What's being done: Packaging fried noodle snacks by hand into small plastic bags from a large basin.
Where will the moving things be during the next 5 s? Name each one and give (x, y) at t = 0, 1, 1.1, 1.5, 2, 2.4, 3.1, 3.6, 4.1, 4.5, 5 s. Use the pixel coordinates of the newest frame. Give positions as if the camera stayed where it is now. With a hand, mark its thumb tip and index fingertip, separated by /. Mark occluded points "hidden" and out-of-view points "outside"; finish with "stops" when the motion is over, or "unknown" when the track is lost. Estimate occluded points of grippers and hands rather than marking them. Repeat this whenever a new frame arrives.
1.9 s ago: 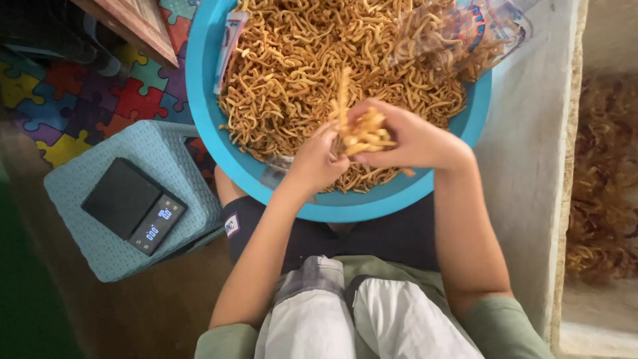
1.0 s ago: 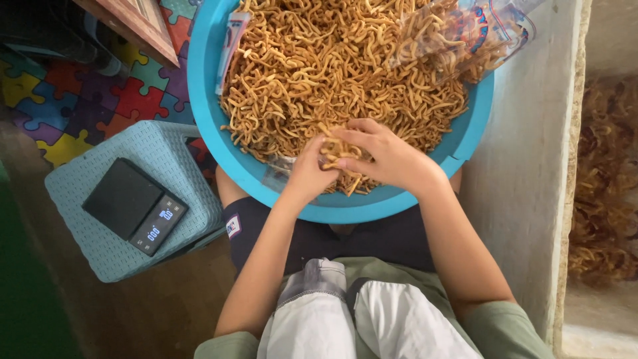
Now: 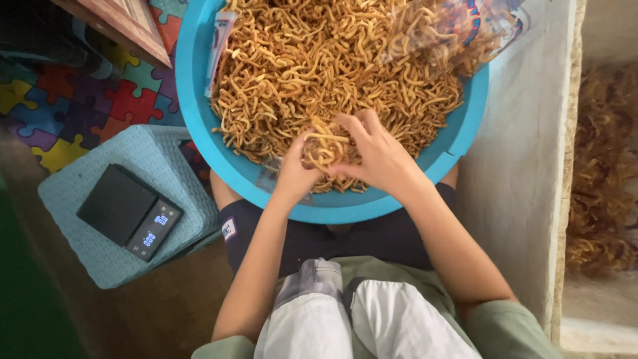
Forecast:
clear printed snack bag: (325, 160) (340, 157) (339, 158) (332, 155) (305, 157) (311, 153) (337, 148) (337, 154) (335, 155) (339, 162) (339, 168)
handful of fried noodles: hidden hidden hidden hidden hidden (298, 83) (357, 123) (341, 140) (327, 143) hidden hidden
left hand: (342, 162)/(317, 126) (337, 166)/(340, 126) (333, 162)/(340, 124) (323, 168)/(324, 131) (295, 169)/(294, 135) (305, 166)/(305, 132) (336, 156)/(336, 110) (339, 162)/(339, 121) (338, 170)/(336, 141) (342, 171)/(342, 134) (336, 177)/(344, 140)
right hand: (326, 175)/(337, 120) (355, 157)/(350, 157) (346, 162)/(339, 162) (346, 102)/(343, 97) (292, 115)/(281, 77) (311, 91)/(309, 80) (347, 147)/(346, 130) (345, 165)/(357, 150) (350, 165)/(346, 154) (342, 151)/(343, 140) (353, 159)/(343, 152)

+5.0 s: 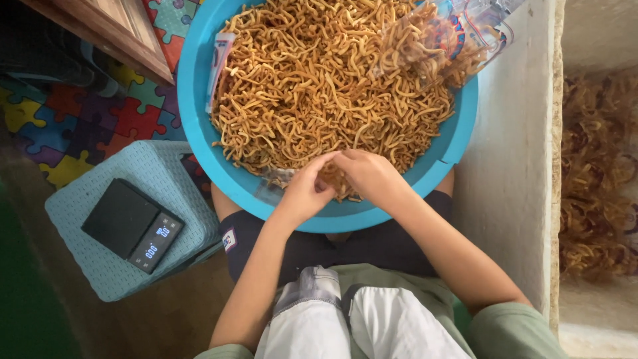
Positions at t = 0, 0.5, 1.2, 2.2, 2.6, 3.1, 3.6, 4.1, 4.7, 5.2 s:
clear printed snack bag: (334, 179) (330, 172) (341, 170) (339, 190) (335, 190) (335, 194) (328, 188) (331, 192) (327, 185) (339, 157)
left hand: (330, 188)/(337, 153) (311, 167)/(329, 141) (324, 180)/(326, 153) (318, 177)/(340, 175) (330, 211)/(340, 175) (326, 211)/(339, 187) (324, 195)/(331, 170) (334, 206)/(338, 177) (321, 202)/(335, 160) (290, 149)/(328, 137)
right hand: (348, 171)/(338, 164) (342, 184)/(358, 173) (392, 154)/(368, 150) (370, 191)/(361, 173) (373, 187)/(361, 167) (365, 173)/(357, 159) (359, 178)/(358, 170) (372, 184)/(367, 167) (366, 182)/(365, 202) (363, 161)/(374, 181)

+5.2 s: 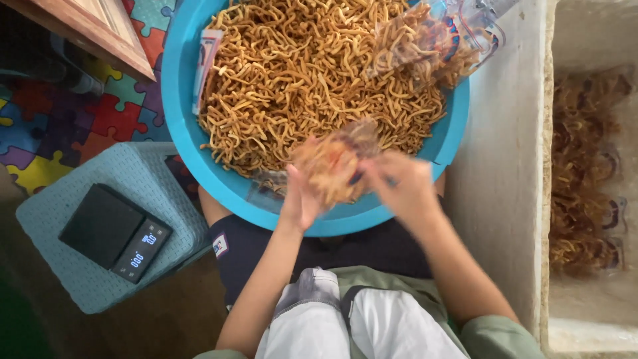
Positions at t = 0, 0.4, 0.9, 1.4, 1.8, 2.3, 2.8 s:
clear printed snack bag: (334, 163) (397, 27) (391, 11) stops
clear printed snack bag: (267, 191) (267, 191) (267, 191) (287, 189) (321, 192) (325, 167) (323, 183)
left hand: (284, 154)/(322, 140) (282, 162)/(283, 146) (205, 83)/(187, 62) (306, 216)/(284, 211) (316, 203)/(323, 187) (320, 169)/(320, 172) (324, 175)/(320, 203)
right hand: (360, 167)/(371, 187) (406, 7)/(437, 32) (443, 22)/(449, 28) (325, 199)/(326, 201) (323, 178)/(333, 160) (329, 176)/(331, 175) (315, 201)/(327, 204)

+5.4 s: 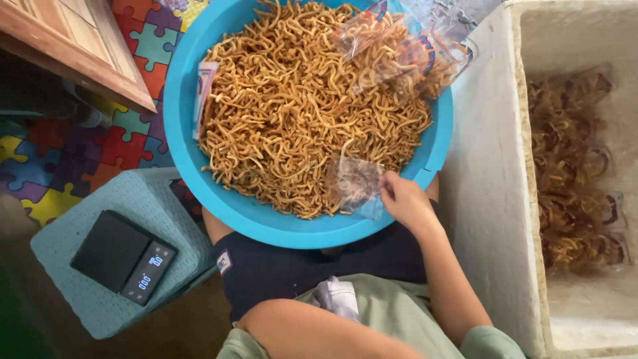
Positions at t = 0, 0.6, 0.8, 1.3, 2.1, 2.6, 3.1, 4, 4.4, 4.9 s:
clear printed snack bag: (357, 185) (323, 182) (330, 185) (256, 187) (268, 200) (311, 184) (320, 185) (325, 178) (327, 158) (364, 153)
left hand: outside (328, 177)/(321, 177) (310, 194)/(315, 197) (224, 215)/(231, 185) (239, 217)/(248, 197) (159, 296)/(115, 299) (151, 296)/(116, 296) (132, 295)/(97, 300) (304, 189)/(300, 167) (103, 297)/(104, 300)
right hand: (381, 192)/(382, 187) (332, 188)/(339, 187) (335, 180)/(345, 177) (282, 175)/(270, 142) (290, 195)/(295, 198) (334, 179)/(344, 190) (342, 184)/(353, 193) (347, 179)/(358, 189) (346, 169)/(359, 178) (381, 161)/(393, 174)

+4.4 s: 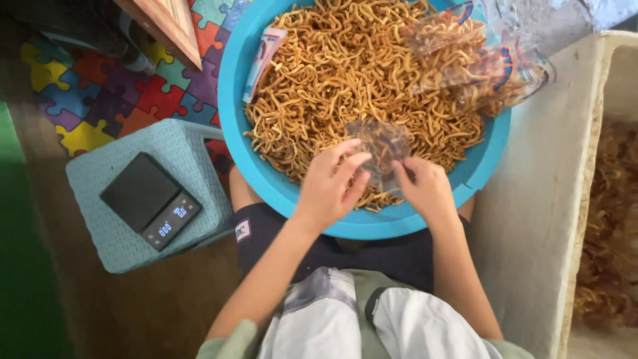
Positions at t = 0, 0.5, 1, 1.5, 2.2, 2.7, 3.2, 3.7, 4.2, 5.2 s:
clear printed snack bag: (379, 152) (413, 156) (413, 159) (415, 158) (374, 179) (304, 175) (290, 183) (276, 191) (299, 171) (380, 176)
left hand: (361, 176)/(362, 154) (127, 236)/(125, 239) (149, 234)/(134, 234) (125, 233)/(115, 235) (361, 200)/(372, 196) (263, 196)/(278, 159) unknown
right hand: (396, 167)/(406, 179) (430, 168)/(439, 183) (429, 172)/(439, 191) (427, 172)/(434, 190) (380, 188)/(390, 195) (330, 140)/(329, 130) (325, 171)/(325, 135) (328, 172)/(326, 142) (344, 171)/(334, 158) (389, 170)/(391, 143)

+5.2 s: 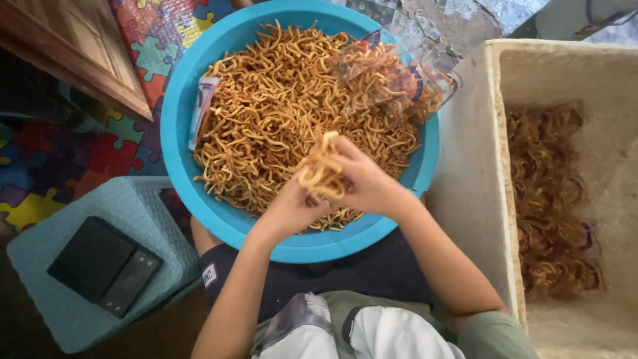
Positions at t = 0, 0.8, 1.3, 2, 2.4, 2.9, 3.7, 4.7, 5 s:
clear printed snack bag: (317, 197) (321, 200) (326, 207) (284, 199) (280, 206) (270, 194) (307, 206) stops
handful of fried noodles: (323, 170) (320, 185) hidden hidden hidden hidden hidden hidden hidden
handful of fried noodles: hidden hidden hidden hidden hidden (324, 203) (309, 188) (300, 194) (307, 196)
left hand: (336, 200)/(337, 178) (316, 205)/(321, 169) (323, 215)/(331, 177) (279, 215)/(275, 177) (277, 211)/(272, 176) (259, 205)/(259, 172) (316, 214)/(317, 200) (305, 219)/(312, 189) (300, 217)/(312, 181)
right hand: (316, 192)/(313, 168) (331, 193)/(320, 186) (324, 201)/(329, 196) (317, 226)/(306, 195) (317, 226)/(303, 195) (325, 216)/(321, 194) (312, 204)/(310, 189) (312, 214)/(304, 188) (317, 200)/(319, 184)

